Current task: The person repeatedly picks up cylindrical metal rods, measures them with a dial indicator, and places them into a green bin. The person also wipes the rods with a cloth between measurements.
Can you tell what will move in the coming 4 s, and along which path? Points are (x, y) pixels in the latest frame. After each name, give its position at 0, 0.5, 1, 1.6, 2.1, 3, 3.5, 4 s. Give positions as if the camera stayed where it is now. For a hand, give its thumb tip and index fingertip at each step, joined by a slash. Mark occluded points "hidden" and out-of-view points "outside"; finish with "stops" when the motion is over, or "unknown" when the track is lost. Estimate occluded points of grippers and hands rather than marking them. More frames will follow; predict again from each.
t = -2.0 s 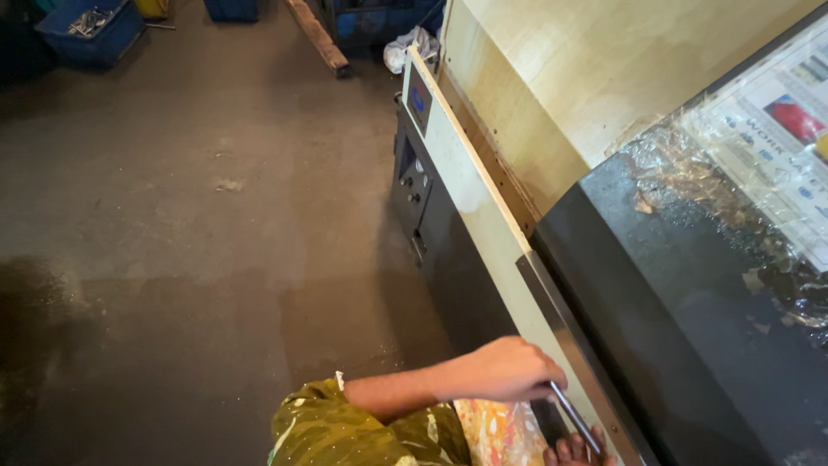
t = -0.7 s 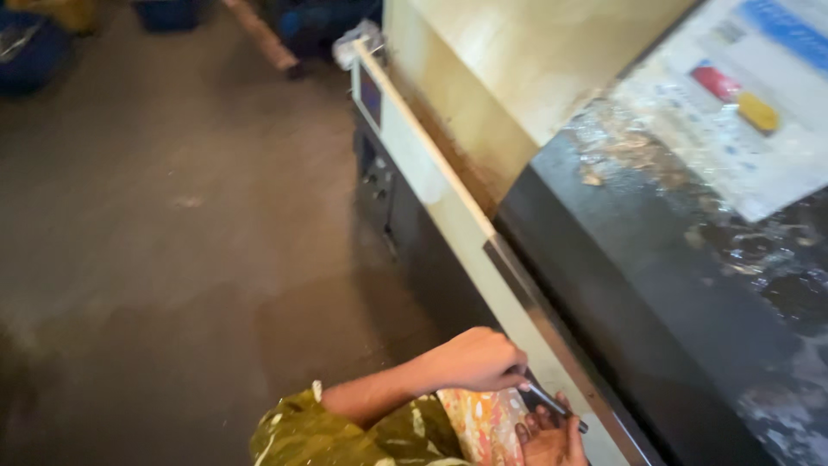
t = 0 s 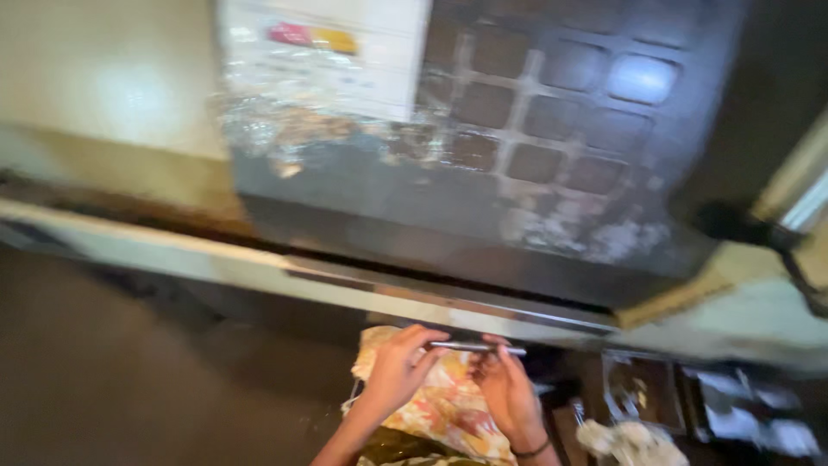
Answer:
steel rod: (476, 347) (505, 365) (505, 366) (506, 367) (509, 369) (511, 372) (519, 368) (519, 359)
left hand: (444, 353)/(443, 338) (470, 368)/(473, 354) (466, 371)/(468, 359) (470, 371)/(472, 355) (471, 373)/(474, 356) (474, 372)/(477, 360) (474, 364)/(481, 356) (483, 353)/(486, 336)
right hand: (504, 352)/(486, 343) (529, 370)/(516, 361) (530, 364)/(513, 358) (533, 365)/(514, 359) (534, 369)/(517, 363) (546, 368)/(517, 365) (553, 368)/(522, 361) (547, 370)/(526, 352)

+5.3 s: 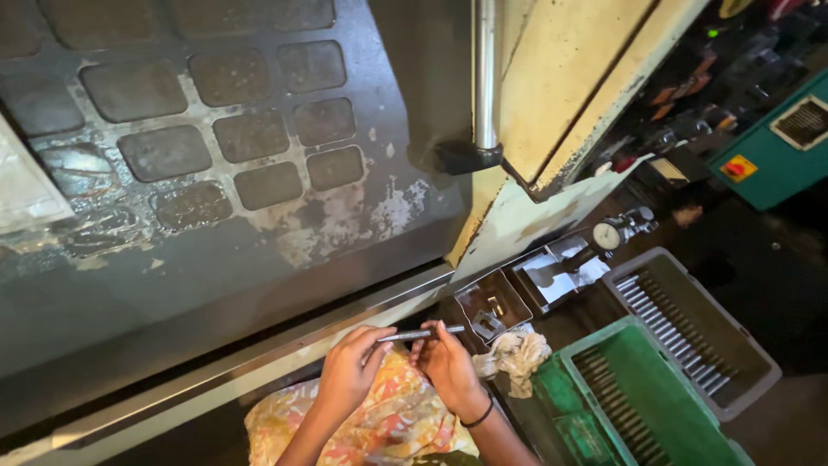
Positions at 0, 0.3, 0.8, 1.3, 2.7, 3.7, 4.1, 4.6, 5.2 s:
steel rod: (420, 334) (422, 336) (402, 340) (428, 325) (486, 327) (203, 261) (158, 200) (193, 182) (170, 185)
steel rod: hidden hidden hidden hidden hidden (90, 215) (130, 193) (187, 198) (164, 198)
grey sliding machine door with steel handle: (213, 188) (213, 188) (213, 188) (213, 188) (111, 217) outside outside outside outside
left hand: (389, 345)/(389, 332) (389, 346)/(390, 331) (371, 348)/(369, 334) (380, 326)/(380, 317) (423, 130)/(404, 130) outside outside outside outside
right hand: (442, 324)/(424, 330) (444, 322)/(426, 327) (432, 321)/(409, 325) (465, 308)/(442, 311) (514, 299)/(491, 301) (234, 232)/(220, 239) (159, 174)/(158, 178) (217, 152)/(196, 171) (192, 160)/(170, 169)

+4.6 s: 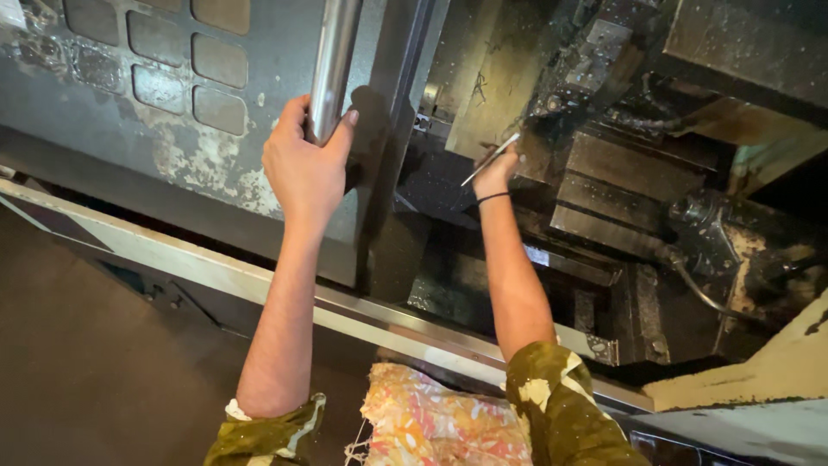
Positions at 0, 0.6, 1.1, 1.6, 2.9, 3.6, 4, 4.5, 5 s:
steel rod: (498, 149) (481, 141) (465, 137) (454, 131) (465, 121) (465, 121) hidden hidden hidden
steel rod: (490, 159) (476, 149) (460, 151) (476, 149) (488, 155) outside outside outside outside
grey sliding machine door with steel handle: (175, 116) (174, 113) (177, 114) (176, 110) (188, 99) (346, 128) (429, 143) (530, 185) (542, 220)
right hand: (519, 134)/(493, 139) (497, 129)/(478, 126) (475, 126)/(454, 136) (464, 141)/(481, 136) (474, 153)/(484, 138) (790, 411)/(796, 392) outside outside outside

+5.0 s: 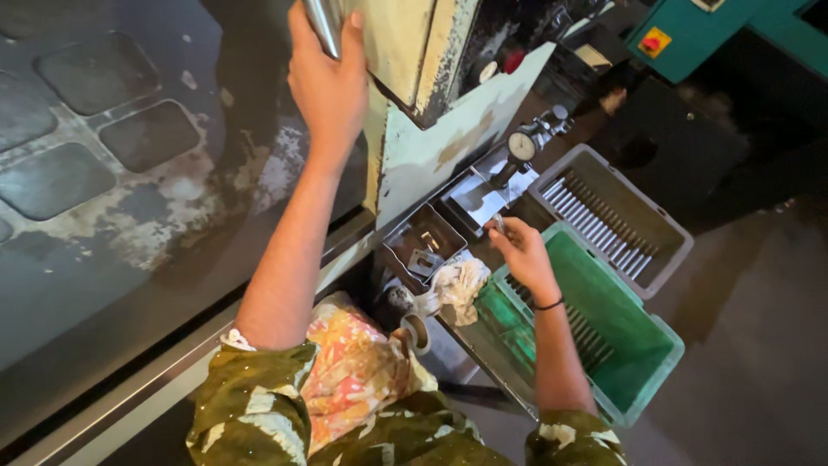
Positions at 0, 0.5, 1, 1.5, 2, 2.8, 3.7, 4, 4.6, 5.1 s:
steel rod: (501, 227) (467, 233) (455, 233) (485, 191) (491, 182) (495, 179) (493, 179) (495, 177) (483, 205) (467, 223)
grey sliding machine door with steel handle: (136, 201) (139, 197) (149, 175) stops
left hand: (355, 15)/outside (366, 54)/(325, 18) (372, 200)/(355, 170) (429, 259)/(432, 237) (425, 268)/(434, 245) (426, 266)/(437, 251) (428, 267)/(436, 253) (426, 267)/(436, 252) (430, 271)/(432, 263) (418, 255)/(424, 242)
right hand: (490, 232)/(487, 225) (476, 229)/(478, 232) (446, 242)/(452, 228) (476, 195)/(488, 184) (480, 191)/(495, 181) (484, 189)/(499, 179) (484, 185)/(498, 176) (482, 188)/(497, 180) (468, 210)/(476, 205) (452, 228)/(457, 227)

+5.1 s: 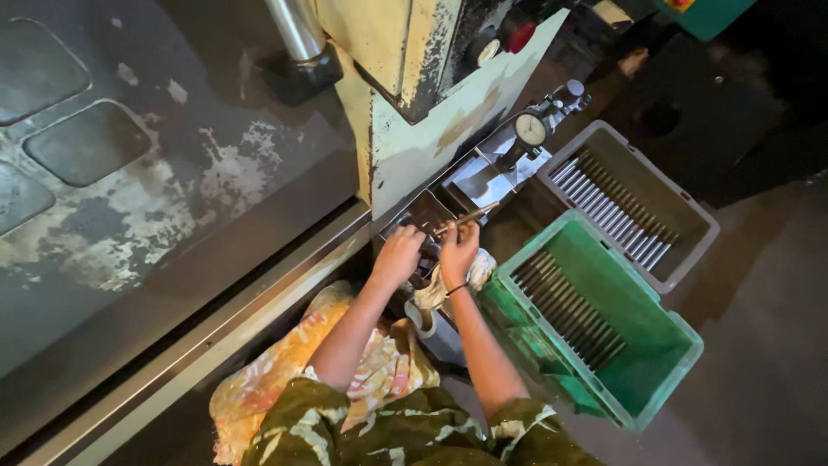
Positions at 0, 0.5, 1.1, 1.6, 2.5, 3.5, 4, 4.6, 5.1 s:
steel rod: (467, 217) (461, 222) (445, 240) (338, 309) (330, 324) (359, 308) (428, 276) (496, 264) (502, 262)
grey U-shaped snap gauge: (417, 242) (416, 237) (375, 263) (285, 345) (300, 344) (330, 325) (365, 293) (425, 249) (425, 253)
left hand: (416, 253)/(421, 239) (413, 252)/(417, 243) (370, 255)/(372, 252) (264, 320)/(291, 319) (276, 319)/(302, 320) (308, 301)/(331, 305) (346, 274)/(363, 287) (421, 243)/(417, 244) (430, 220)/(429, 209)
right hand: (451, 223)/(456, 221) (449, 228)/(454, 227) (431, 248)/(440, 233) (338, 313)/(336, 296) (327, 330)/(325, 317) (362, 310)/(360, 300) (437, 277)/(432, 267) (495, 267)/(496, 258) (504, 265)/(504, 255)

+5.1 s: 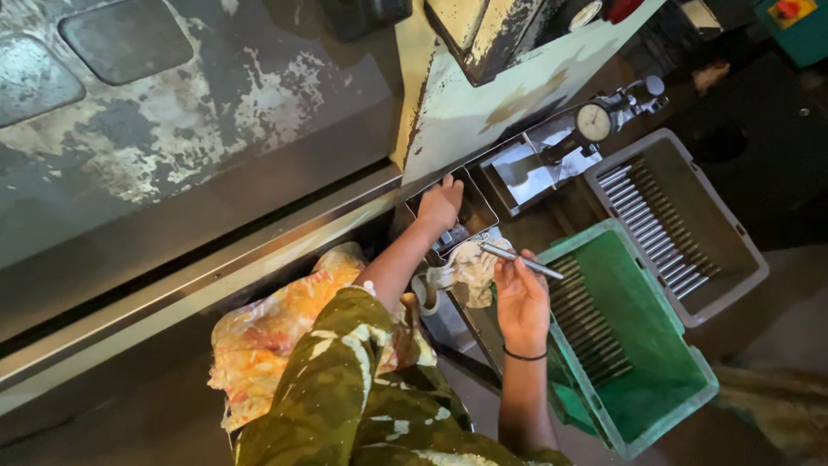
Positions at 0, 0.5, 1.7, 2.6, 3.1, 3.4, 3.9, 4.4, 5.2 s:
steel rod: (521, 260) (527, 254) (423, 265) (301, 316) (303, 322) (309, 316) (335, 311) (415, 301) (470, 284)
dark snap gauge with brass-coloured band: hidden hidden (334, 265) (276, 323) (284, 324) (296, 321) (319, 314) (390, 290) (440, 226)
left hand: (455, 200)/(457, 189) (465, 188)/(465, 178) (310, 252)/(324, 253) (248, 299)/(272, 316) (256, 300)/(276, 330) (268, 297)/(289, 315) (297, 293)/(310, 311) (375, 269)/(386, 279) (438, 221)/(427, 224)
right hand: (522, 264)/(526, 253) (529, 257)/(531, 246) (423, 268)/(422, 248) (303, 326)/(302, 306) (323, 324)/(312, 310) (328, 322)/(324, 311) (336, 319)/(333, 312) (407, 315)/(408, 313) (465, 284)/(458, 284)

